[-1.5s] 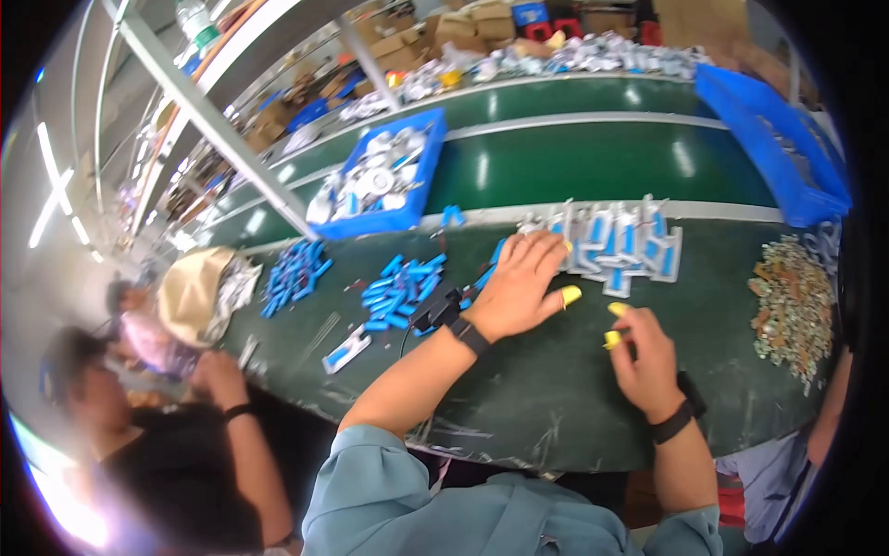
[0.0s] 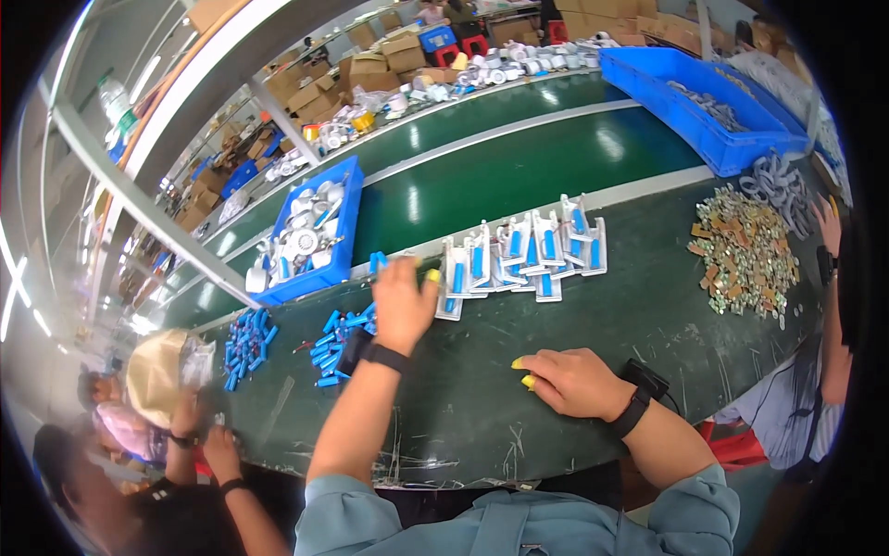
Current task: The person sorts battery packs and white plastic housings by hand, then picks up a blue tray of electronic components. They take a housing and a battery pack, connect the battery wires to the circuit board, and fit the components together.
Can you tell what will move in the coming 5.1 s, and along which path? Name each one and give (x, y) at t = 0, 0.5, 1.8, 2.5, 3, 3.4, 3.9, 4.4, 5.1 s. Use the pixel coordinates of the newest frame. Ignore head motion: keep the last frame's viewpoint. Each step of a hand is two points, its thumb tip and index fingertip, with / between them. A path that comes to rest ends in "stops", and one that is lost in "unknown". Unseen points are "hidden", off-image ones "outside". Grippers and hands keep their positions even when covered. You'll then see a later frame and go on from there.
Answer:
left hand: (426, 278)/(410, 260) (359, 256)/(353, 248) (514, 429)/(520, 391) (490, 376)/(524, 390) (493, 378)/(519, 408) (493, 379)/(518, 409) (491, 378)/(517, 409) (518, 427)/(530, 396) (520, 430)/(532, 397)
right hand: (531, 383)/(521, 365) (506, 382)/(503, 368) (475, 382)/(478, 373) (477, 420)/(471, 406) stops

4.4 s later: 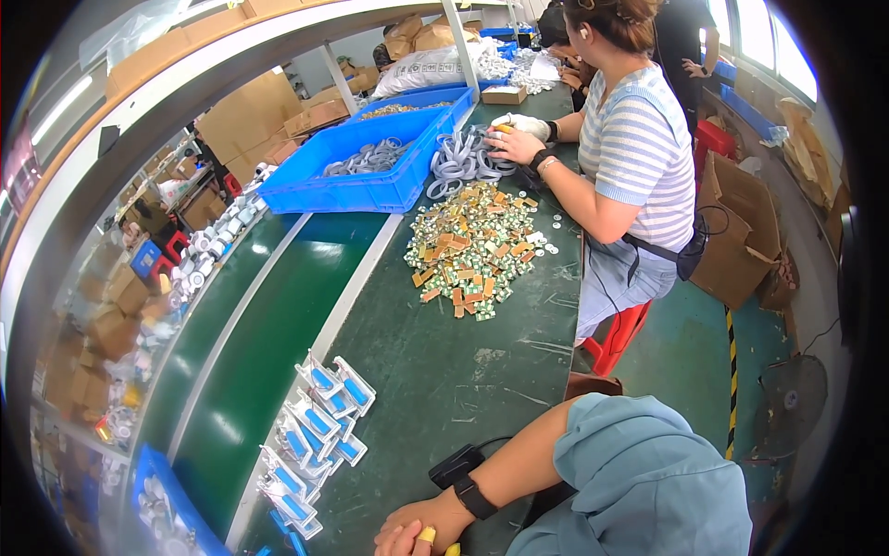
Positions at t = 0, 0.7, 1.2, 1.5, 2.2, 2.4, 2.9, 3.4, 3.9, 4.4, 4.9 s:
left hand: (448, 544)/(423, 528) (451, 545)/(424, 527) (467, 545)/(444, 525) (469, 540)/(448, 516) (472, 533)/(448, 511) (472, 533)/(448, 512) (473, 533)/(449, 511) outside outside outside outside
right hand: outside outside outside (440, 553)/(419, 554) (437, 547)/(413, 548) (436, 548)/(413, 549) (435, 547)/(414, 547) (426, 543)/(404, 545) (425, 542)/(404, 544) (423, 545)/(403, 547) (423, 551)/(405, 551)

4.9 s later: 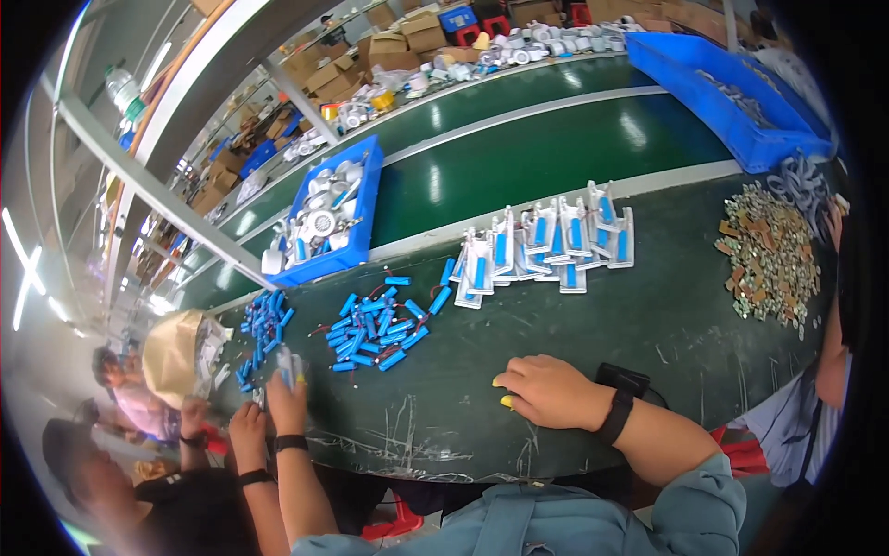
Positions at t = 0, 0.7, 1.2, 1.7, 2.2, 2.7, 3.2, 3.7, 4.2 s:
white housing with blue battery: (285, 367) (490, 204) (481, 249) (481, 249) (481, 249) hidden hidden hidden hidden
white housing with blue battery: (292, 370) (500, 202) (499, 246) (499, 246) (499, 246) hidden hidden hidden hidden
white housing with blue battery: hidden (332, 413) (332, 413) (330, 409) (485, 342) (558, 221) stops
left hand: (307, 375)/(291, 360) (498, 230)/(477, 215) (417, 306)/(406, 284) (337, 425)/(322, 404) (476, 371)/(463, 326) (543, 244)/(524, 218) (546, 375)/(555, 366) (544, 381)/(559, 366) (543, 382)/(558, 367)
right hand: (510, 404)/(501, 388) (500, 405)/(491, 387) (507, 404)/(500, 391) (515, 397)/(504, 384) (509, 399)/(500, 385) (499, 400)/(491, 385) (507, 413)/(495, 406) stops

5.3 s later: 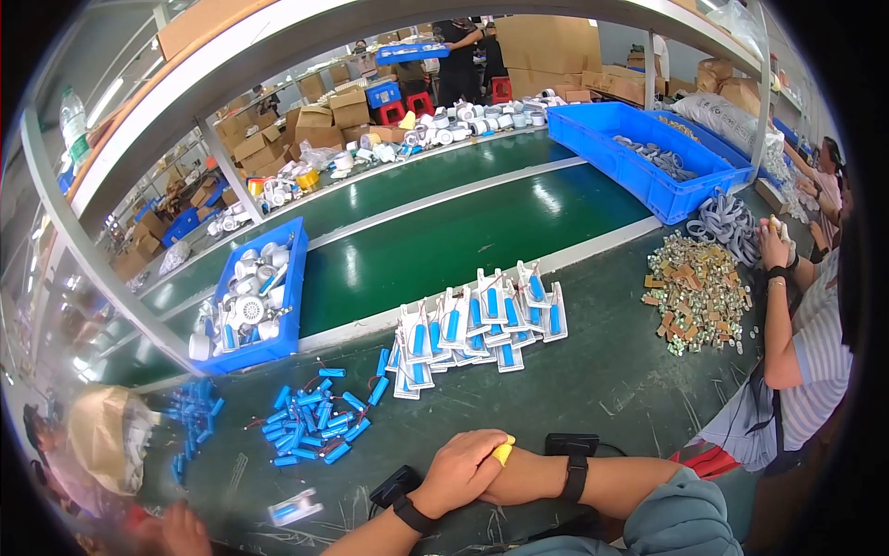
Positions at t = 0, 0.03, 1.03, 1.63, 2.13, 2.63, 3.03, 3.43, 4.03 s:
white housing with blue battery: (294, 509) (294, 509) (294, 509) (375, 427) (416, 331) (425, 343) stops
left hand: (495, 455)/(508, 438) (495, 455)/(508, 438) (340, 475)/(326, 447) (364, 457)/(351, 425) (397, 352)/(385, 333) (394, 451)/(394, 438) (411, 455)/(409, 439) stops
right hand: (467, 490)/(454, 483) (467, 490)/(454, 483) (466, 493)/(444, 473) (453, 496)/(437, 475) (447, 493)/(443, 481) (455, 488)/(445, 476) (458, 483)/(443, 471) stops

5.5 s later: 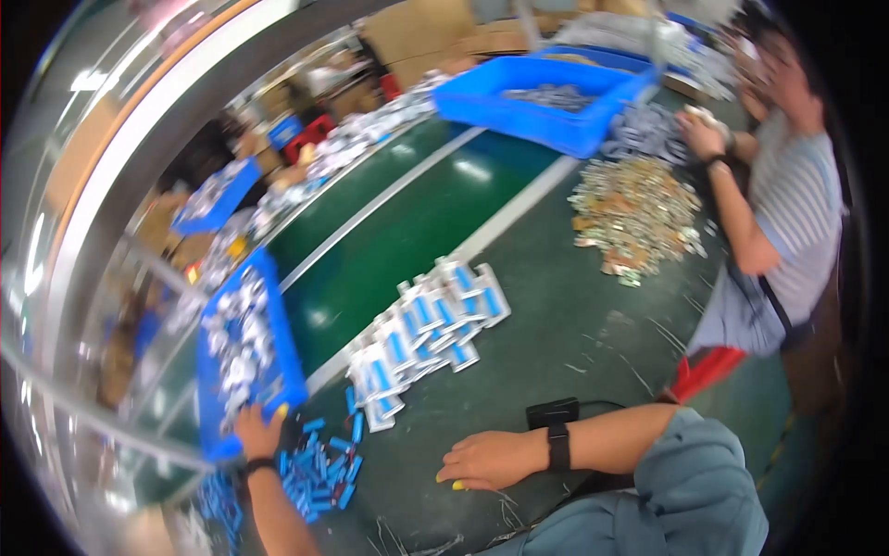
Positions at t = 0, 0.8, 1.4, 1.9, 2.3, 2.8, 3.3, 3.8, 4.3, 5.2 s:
blue plastic tray of components: (247, 354) (236, 372) (246, 385) (375, 342) (640, 299) (626, 322) (611, 289) stops
round white fan head with wired circuit board: hidden hidden hidden (739, 359) (739, 359) (739, 359) (679, 328) (782, 382) outside (417, 499)
small white printed pack: hidden hidden hidden hidden hidden hidden hidden hidden (437, 485) (379, 523)
left hand: (280, 413)/(258, 403) (266, 405)/(251, 402) (187, 467)/(199, 460) (238, 470)/(242, 441) (521, 471)/(486, 432) (605, 527)/(615, 490) (515, 500)/(527, 483) (484, 483)/(491, 466) (462, 501)/(452, 447) (434, 509)/(432, 484)
right hand: (459, 486)/(443, 476) (253, 376)/(293, 381) (273, 374)/(279, 374) (522, 326)/(488, 323) (788, 308)/(761, 287) (774, 294)/(751, 285) (642, 325)/(635, 269) (749, 233)/(692, 203) (502, 367)/(432, 393) (455, 433)/(467, 445)

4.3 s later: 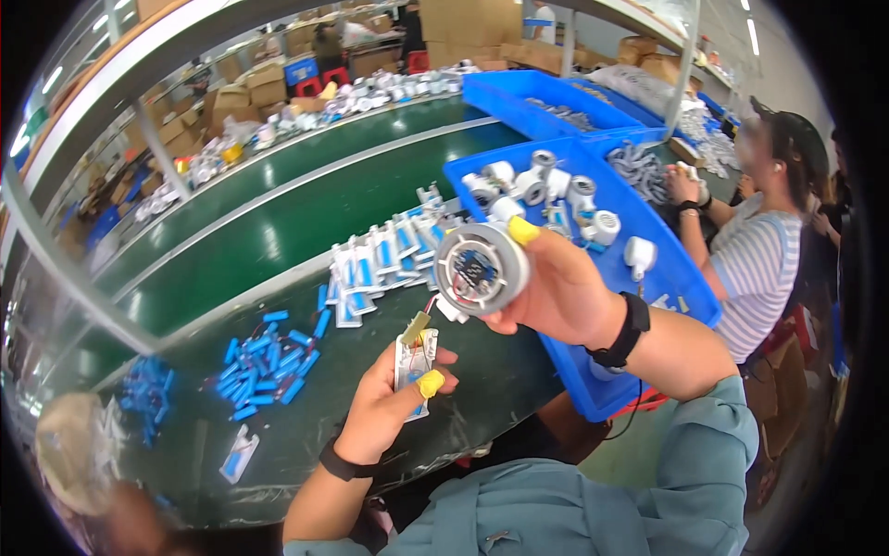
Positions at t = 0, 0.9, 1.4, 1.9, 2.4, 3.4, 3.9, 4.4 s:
round white fan head with wired circuit board: (481, 270) (399, 372) (405, 368) (397, 366) (408, 365) (423, 363) (426, 364) hidden
small white printed pack: (414, 370) (329, 427) (327, 429) (329, 433) (328, 433) (322, 433) stops
left hand: (438, 385)/(432, 336) (387, 419)/(392, 389) (396, 423)/(397, 396) (403, 425)/(401, 403) (397, 427)/(400, 407) (388, 422)/(389, 398) stops
right hand: (524, 223)/(454, 250) (422, 344)/(426, 364) (450, 398)/(421, 351) (453, 398)/(416, 354) (458, 390)/(423, 355) (451, 385)/(420, 355) (450, 386)/(420, 356) unknown

